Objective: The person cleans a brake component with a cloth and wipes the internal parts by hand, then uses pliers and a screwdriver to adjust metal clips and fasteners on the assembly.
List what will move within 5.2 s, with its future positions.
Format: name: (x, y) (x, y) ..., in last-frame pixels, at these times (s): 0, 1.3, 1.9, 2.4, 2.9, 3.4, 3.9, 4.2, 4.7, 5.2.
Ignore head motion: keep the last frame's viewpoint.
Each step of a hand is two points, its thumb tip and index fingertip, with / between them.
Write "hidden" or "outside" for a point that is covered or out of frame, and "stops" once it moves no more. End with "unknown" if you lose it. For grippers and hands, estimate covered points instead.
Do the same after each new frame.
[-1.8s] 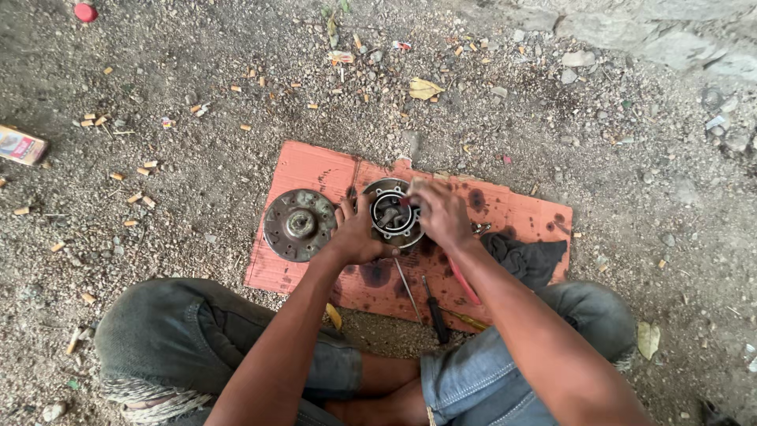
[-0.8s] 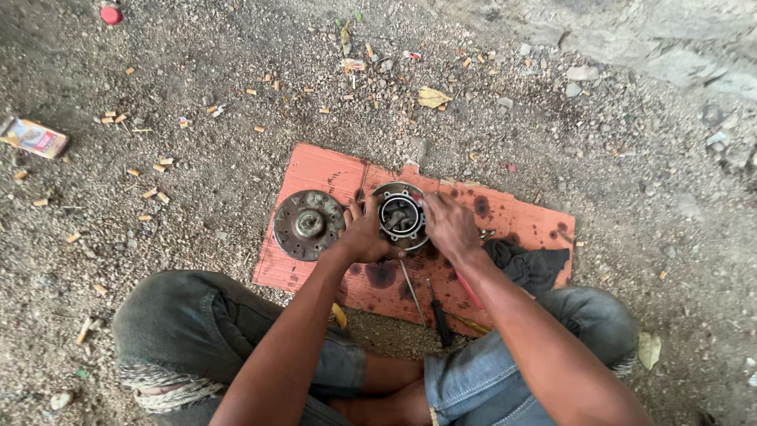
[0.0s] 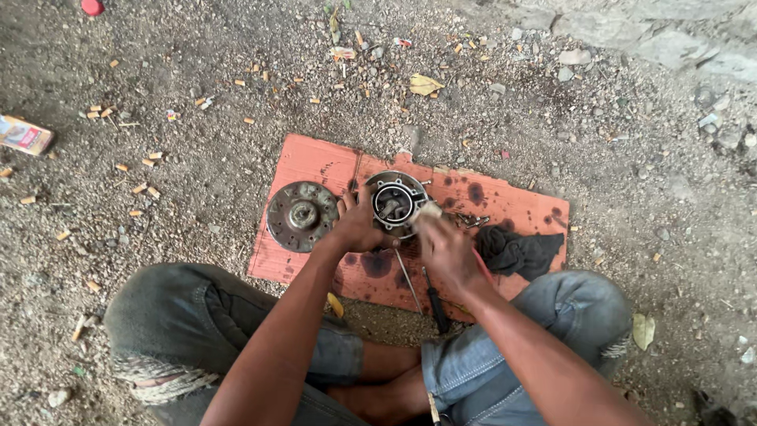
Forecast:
small folded beige cleaning cloth: (427, 212) (421, 211) (420, 212) (421, 192) (420, 206) (419, 208) (418, 198) (420, 206) (419, 199) (415, 187)
right hand: (423, 225)/(420, 221) (422, 222)/(431, 218) (427, 215)/(443, 212) (426, 191)/(436, 216) (423, 194)/(435, 219) (422, 194)/(432, 217) (421, 190)/(437, 212) (423, 192)/(441, 220) (419, 192)/(439, 217) (416, 187)/(434, 214)

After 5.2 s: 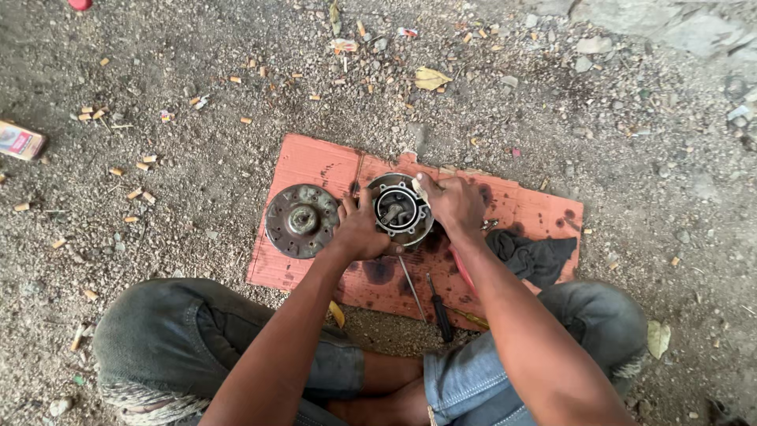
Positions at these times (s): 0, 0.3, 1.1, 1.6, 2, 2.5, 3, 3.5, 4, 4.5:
small folded beige cleaning cloth: (419, 188) (422, 205) (420, 219) (420, 205) (421, 225) (456, 220) (460, 231) (450, 235) (426, 213) (423, 233)
left hand: (402, 253)/(365, 187) (400, 253)/(365, 187) (394, 252)/(368, 191) (399, 251)/(370, 187) (390, 242)/(367, 186) (431, 240)/(369, 182) (450, 228)/(380, 170) (418, 262)/(411, 175) (416, 257)/(389, 179) (422, 252)/(390, 174)
right hand: (421, 189)/(439, 217) (426, 196)/(440, 222) (427, 202)/(445, 231) (422, 205)/(446, 237) (421, 216)/(444, 242) (464, 212)/(473, 245) (467, 221)/(475, 249) (461, 224)/(459, 238) (429, 214)/(439, 239) (430, 218)/(442, 245)

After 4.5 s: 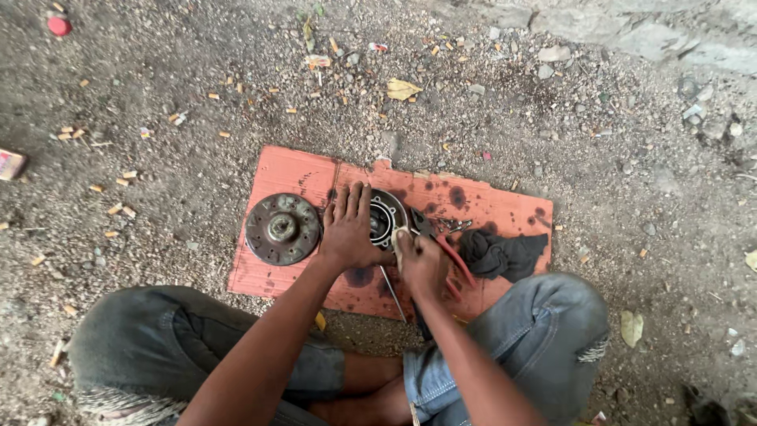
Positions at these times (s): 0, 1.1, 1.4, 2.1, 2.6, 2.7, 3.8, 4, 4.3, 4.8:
small folded beige cleaning cloth: (399, 238) (404, 211) (408, 218) (403, 223) (403, 214) (394, 203) (400, 216) (393, 207) (403, 223) (402, 222)
right hand: (404, 222)/(418, 248) (406, 202)/(425, 224) (413, 209)/(422, 230) (404, 205)/(423, 232) (401, 200)/(412, 225) (398, 195)/(414, 219) (396, 198)/(415, 225) (391, 193)/(414, 218) (399, 205)/(422, 231) (401, 203)/(421, 230)

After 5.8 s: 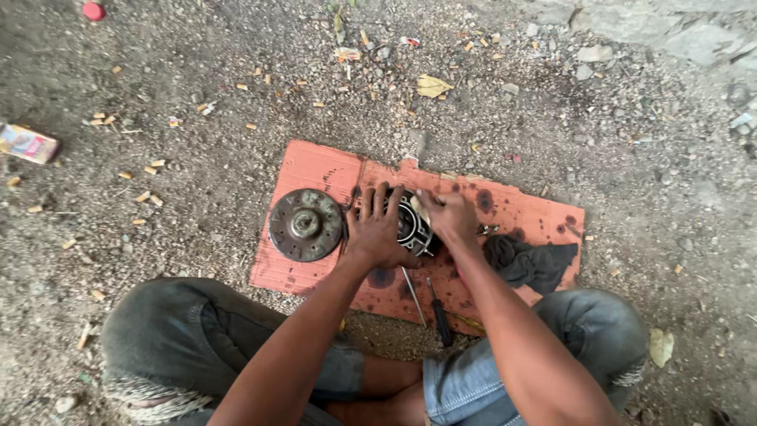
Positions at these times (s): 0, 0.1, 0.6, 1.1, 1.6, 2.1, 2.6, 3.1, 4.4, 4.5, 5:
small folded beige cleaning cloth: (419, 207) (415, 203) (420, 211) (424, 218) (459, 241) (466, 237) (433, 228) (429, 235) (419, 216) (423, 219) (432, 234)
left hand: (415, 269)/(395, 185) (415, 269)/(394, 184) (414, 269)/(397, 186) (415, 266)/(397, 186) (424, 267)/(398, 181) (445, 256)/(390, 183) (422, 274)/(372, 191) stops
right hand: (418, 194)/(433, 215) (415, 192)/(429, 216) (420, 200)/(442, 229) (421, 202)/(440, 230) (469, 233)/(461, 244) (472, 232)/(471, 249) (438, 226)/(444, 237) (431, 217)/(431, 228) (423, 211)/(435, 235) (421, 212)/(435, 238) (427, 214)/(442, 241)

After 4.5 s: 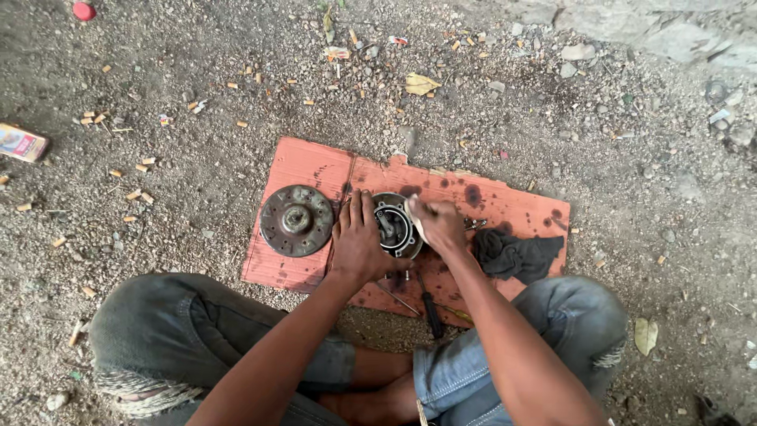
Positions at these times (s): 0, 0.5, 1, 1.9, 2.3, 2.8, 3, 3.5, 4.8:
small folded beige cleaning cloth: (414, 213) (423, 227) (421, 228) (420, 230) (422, 225) (423, 230) (416, 215) (409, 209) (430, 243)
right hand: (412, 206)/(427, 231) (418, 208)/(434, 234) (416, 209)/(430, 232) (415, 212)/(428, 232) (415, 208)/(423, 222) (415, 213)/(425, 229) (410, 200)/(421, 220) (407, 194)/(431, 224) (426, 231)/(457, 254)

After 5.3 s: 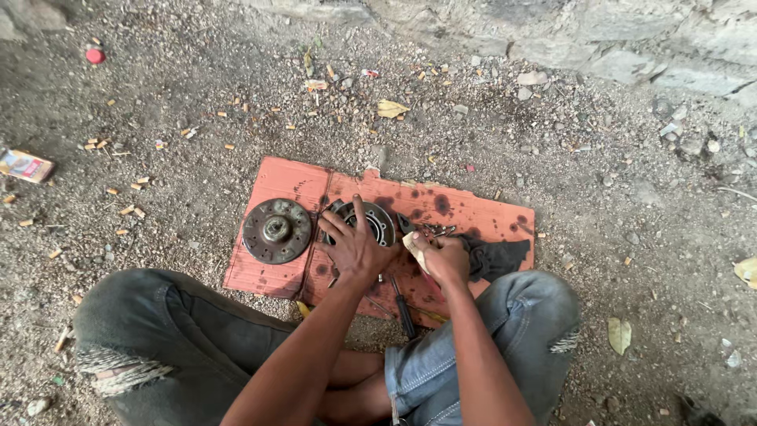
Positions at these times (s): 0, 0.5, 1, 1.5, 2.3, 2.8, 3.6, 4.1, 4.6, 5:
small folded beige cleaning cloth: (415, 246) (415, 231) (402, 225) (394, 235) (388, 257) (397, 243) (405, 232) (388, 248) (405, 232) (390, 250)
left hand: (406, 245)/(351, 195) (366, 287)/(386, 203) (357, 265)/(362, 189) (367, 262)/(357, 186) stops
right hand: (415, 235)/(425, 259) (420, 225)/(422, 239) (396, 222)/(409, 228) (392, 225)/(404, 251) (387, 245)/(399, 266) (394, 231)/(414, 253) (405, 228)/(409, 243) (381, 243)/(406, 265) (402, 224)/(408, 231) (401, 234)/(411, 240)

